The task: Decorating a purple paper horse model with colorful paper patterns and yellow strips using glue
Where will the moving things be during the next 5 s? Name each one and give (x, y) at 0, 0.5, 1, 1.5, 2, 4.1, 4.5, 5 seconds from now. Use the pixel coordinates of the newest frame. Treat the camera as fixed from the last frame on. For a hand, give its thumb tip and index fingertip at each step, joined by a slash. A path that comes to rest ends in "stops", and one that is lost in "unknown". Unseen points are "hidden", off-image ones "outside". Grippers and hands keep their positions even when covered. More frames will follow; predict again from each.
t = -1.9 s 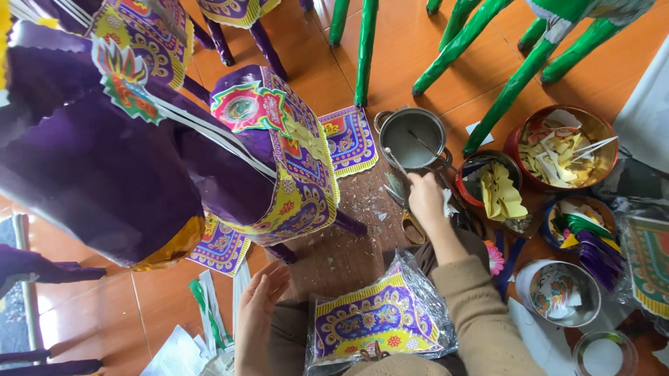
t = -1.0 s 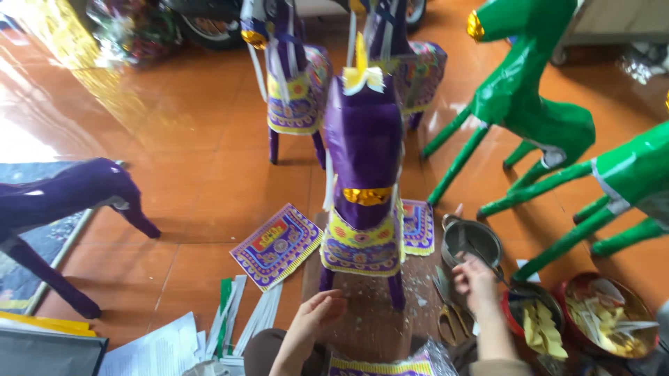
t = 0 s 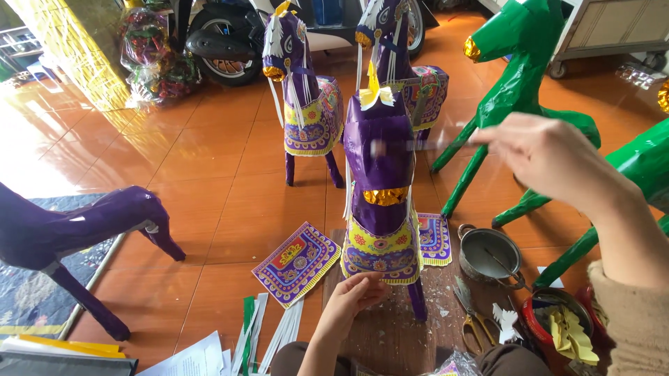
thin glue brush: (439, 142) (457, 122) (462, 96) (452, 194) (419, 208) (405, 122) (338, 105) (337, 109)
left hand: (368, 278)/(382, 275) (370, 285)/(383, 284) (372, 287)/(384, 285) (366, 240)/(373, 220) (333, 268)/(331, 259) (353, 309)/(351, 285) (355, 304)/(353, 283) (357, 302)/(353, 282)
right hand: (494, 147)/(470, 141) (491, 125)/(481, 117) (484, 85)/(471, 92) (464, 206)/(461, 198) (435, 230)/(425, 214) (470, 120)/(452, 112) (339, 152)/(341, 147) (336, 143)/(329, 142)

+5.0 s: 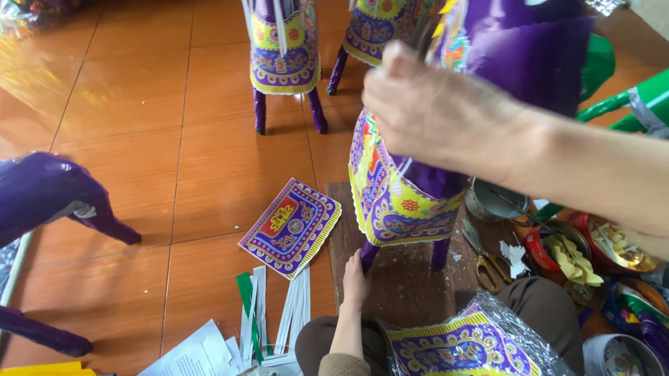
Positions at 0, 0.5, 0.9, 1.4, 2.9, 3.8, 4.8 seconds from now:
thin glue brush: (426, 40) (487, 186) (505, 229) (493, 219) stops
blue serrated paper strip: (604, 336) (604, 336) (604, 336) (579, 320) (517, 273) (616, 256) (609, 164)
left hand: (368, 269)/(360, 249) (356, 281)/(345, 262) (354, 323)/(348, 314) (356, 322)/(357, 313) (487, 269)/(489, 262) (426, 283)/(435, 265) (289, 186)/(289, 185)
right hand: (419, 99)/(404, 96) outside (509, 230)/(513, 217) (581, 330)/(576, 324) (495, 308)/(479, 287) (653, 202)/(643, 199) outside

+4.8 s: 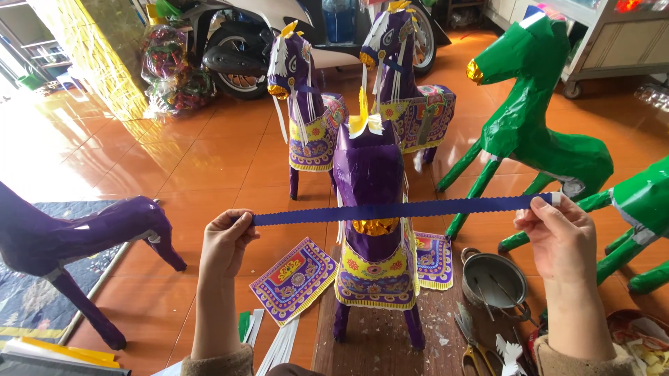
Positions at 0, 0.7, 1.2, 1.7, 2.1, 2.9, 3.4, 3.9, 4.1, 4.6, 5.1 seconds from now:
blue serrated paper strip: (392, 211) (385, 214) (371, 216) (370, 214) (360, 215) (352, 220) (367, 213) (347, 225) (346, 225) (359, 215) (363, 213)
left hand: (248, 216)/(249, 216) (300, 214)/(301, 210) (346, 190)/(345, 189) (385, 195)/(385, 193) (374, 220)/(377, 219) (358, 206)/(364, 204) (333, 202)/(341, 191) (332, 228)/(334, 225) (332, 225)/(331, 224) (342, 214)/(341, 218) (344, 199)/(347, 203)
right hand: (536, 201)/(543, 215) (489, 201)/(495, 209) (404, 189)/(404, 191) (398, 188)/(400, 190) (408, 170)/(407, 173) (387, 192)/(391, 188) (421, 206)/(403, 197) (452, 287)/(460, 286) (458, 268)/(454, 276) (390, 189)/(387, 189) (398, 193)/(408, 176)

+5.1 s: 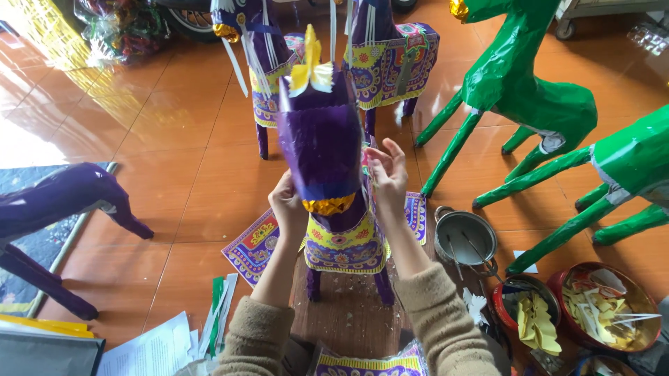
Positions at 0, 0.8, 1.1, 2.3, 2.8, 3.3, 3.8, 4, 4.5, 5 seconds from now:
blue serrated paper strip: (328, 190) (348, 169) (350, 171) (345, 179) (344, 176) (340, 177) (331, 177) (328, 180) (370, 169) (370, 169)
left hand: (308, 171)/(313, 174) (293, 210)/(296, 203) (298, 210)/(299, 201) (299, 167)/(301, 152) (302, 164)/(305, 150) (320, 174)/(320, 180) (297, 175)/(308, 158) (303, 179)/(313, 161) (293, 175)/(306, 159) (289, 171)/(310, 157)
right hand: (372, 161)/(383, 140) (320, 241)/(296, 221) (327, 241)/(304, 218) (375, 173)/(354, 148) (381, 169)/(362, 148) (382, 168)/(364, 149) (385, 183)/(372, 151) (371, 189)/(363, 161) (388, 172)/(372, 151) (371, 170)/(347, 144)

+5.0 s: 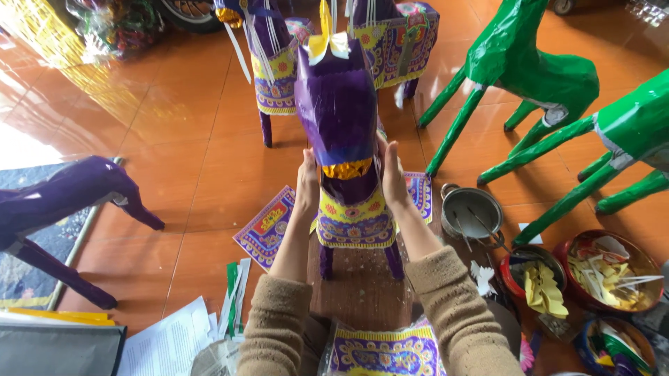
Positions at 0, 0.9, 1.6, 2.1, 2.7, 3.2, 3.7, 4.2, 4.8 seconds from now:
white paper tassel: hidden hidden hidden hidden (264, 302) (262, 286) (326, 303) (351, 296) (361, 292)
white paper tassel: hidden hidden hidden hidden (267, 301) (263, 285) (328, 303) (358, 294) (375, 287)
left hand: (306, 146)/(323, 133) (264, 283)/(261, 282) (273, 266)/(273, 258) (290, 272)/(281, 260) (286, 281)/(290, 273) (277, 262)/(277, 263) (334, 280)/(324, 277) (362, 279)/(350, 273) (374, 277)/(360, 271)
right hand: (392, 138)/(362, 116) (464, 291)/(461, 280) (467, 280)/(461, 273) (458, 275)/(455, 270) (459, 274)/(454, 270) (468, 278)/(460, 271) (339, 303)/(331, 272) (375, 301)/(361, 278) (372, 275)/(377, 272)

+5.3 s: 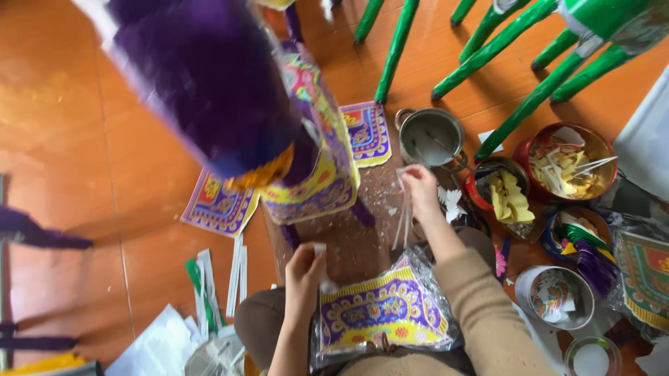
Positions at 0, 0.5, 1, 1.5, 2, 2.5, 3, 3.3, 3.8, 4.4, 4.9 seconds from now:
white paper tassel: (324, 269) (326, 268) (333, 257) (320, 286) (275, 262) (227, 188) (245, 198) (252, 198) (250, 222) stops
white paper tassel: (403, 209) (411, 173) (374, 200) (354, 256) (357, 243) (327, 193) (321, 211) (325, 207) (322, 197) (303, 197) (307, 204)
left hand: (323, 252)/(328, 253) (331, 255)/(336, 252) (340, 247)/(337, 229) (332, 266)/(332, 248) (261, 241)/(261, 215) (195, 196)/(179, 150) (212, 201)/(192, 149) (221, 205)/(190, 152) (175, 213)/(168, 154) (204, 219)/(180, 157) (184, 219)/(171, 162)
right hand: (402, 176)/(402, 172) (412, 151)/(406, 151) (372, 205)/(368, 201) (344, 258)/(338, 259) (358, 204)/(338, 185) (316, 138)/(292, 103) (309, 143)/(287, 106) (315, 135)/(283, 108) (294, 126)/(283, 106) (310, 147)/(278, 136) (314, 150)/(288, 129)

